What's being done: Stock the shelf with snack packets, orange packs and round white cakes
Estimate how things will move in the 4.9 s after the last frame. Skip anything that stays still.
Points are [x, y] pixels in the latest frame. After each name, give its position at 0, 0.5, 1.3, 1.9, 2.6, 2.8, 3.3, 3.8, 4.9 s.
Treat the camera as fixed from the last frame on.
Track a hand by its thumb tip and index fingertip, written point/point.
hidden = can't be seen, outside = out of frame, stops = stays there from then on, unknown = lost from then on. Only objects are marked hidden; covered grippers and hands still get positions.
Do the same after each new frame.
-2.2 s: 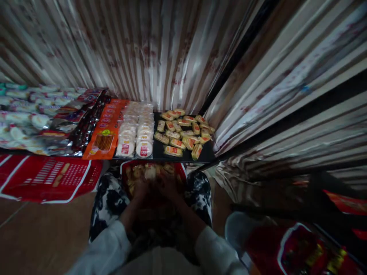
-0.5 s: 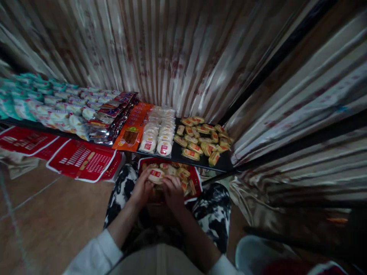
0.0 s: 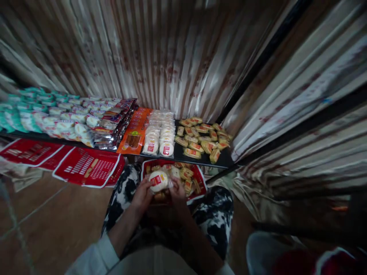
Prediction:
round white wrapped cake: [158, 181] [157, 174] [152, 149] stops
right hand: [169, 183]/[168, 178] [161, 178]/[164, 174] [157, 150]/[158, 145] [166, 160]/[163, 153] [165, 156]/[162, 149] [165, 156]/[162, 150] [179, 175]/[178, 171] [176, 177]/[175, 174] [172, 174]/[173, 171]

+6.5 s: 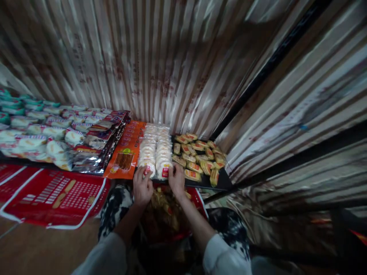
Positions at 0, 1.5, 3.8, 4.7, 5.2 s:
left hand: [147, 180]/[153, 173] [149, 180]/[155, 172] [148, 125]/[148, 124] stops
right hand: [171, 167]/[170, 164] [165, 174]/[169, 163] [157, 124]/[156, 125] stops

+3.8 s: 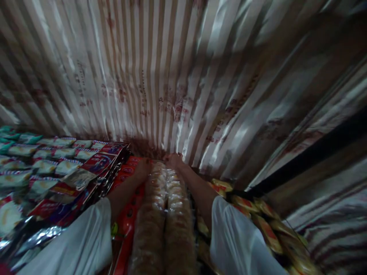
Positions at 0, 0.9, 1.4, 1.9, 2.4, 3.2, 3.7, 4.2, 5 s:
left hand: [150, 163]/[151, 161] [151, 164]/[153, 162] [150, 164]/[151, 162] [152, 169]/[155, 169] unknown
right hand: [164, 162]/[162, 163] [164, 162]/[161, 164] [166, 162]/[163, 164] [164, 162]/[161, 164] [164, 167]/[164, 170] [163, 166]/[162, 166] [163, 172]/[162, 174] [164, 172]/[162, 174] [165, 178]/[164, 182]

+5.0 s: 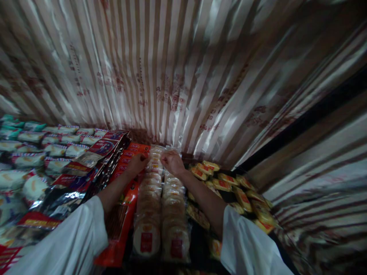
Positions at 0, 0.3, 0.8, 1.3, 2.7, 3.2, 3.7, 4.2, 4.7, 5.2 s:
left hand: [149, 159]/[148, 162] [153, 170]/[150, 171] [149, 165]/[151, 165] [149, 174]/[148, 175] [147, 176]/[145, 178] [145, 185]/[141, 187] [146, 181]/[145, 182] [144, 193]/[137, 196] [144, 187]/[143, 189] [141, 204]/[138, 205]
right hand: [163, 160]/[162, 163] [163, 160]/[162, 162] [159, 167]/[160, 167] [160, 166]/[159, 167] [160, 175]/[161, 175] [161, 175]/[161, 178] [157, 182]/[157, 181] [158, 182]/[159, 182] [156, 192]/[157, 191] [157, 191]/[157, 192]

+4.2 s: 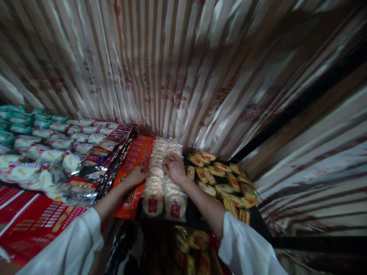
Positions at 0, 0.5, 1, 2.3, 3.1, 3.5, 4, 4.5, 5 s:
left hand: [151, 173]/[146, 175] [151, 168]/[150, 170] [149, 180]/[147, 181] [145, 183]/[144, 188] [144, 182]/[142, 184] [152, 197]/[151, 190] [166, 211]/[167, 202] outside outside/[190, 262]
right hand: [163, 165]/[163, 165] [161, 171]/[162, 171] [162, 171]/[162, 172] [155, 186]/[158, 182] [178, 184]/[177, 186] [183, 200]/[182, 197] [184, 203]/[183, 197] [208, 273]/outside [217, 264]/[214, 270]

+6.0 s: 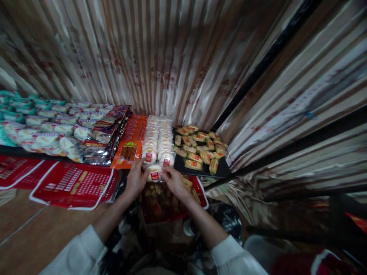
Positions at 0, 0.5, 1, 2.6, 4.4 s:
round white wrapped cake: [154, 173] [149, 162] [150, 160] [149, 164] [149, 164]
left hand: [149, 170]/[148, 159] [150, 169]/[147, 157] [149, 165]/[149, 157] [163, 117]/[166, 118] [164, 118]/[163, 121]
right hand: [160, 173]/[159, 172] [153, 162]/[153, 165] [159, 163]/[157, 155] [175, 116]/[173, 116] [172, 120]/[172, 121]

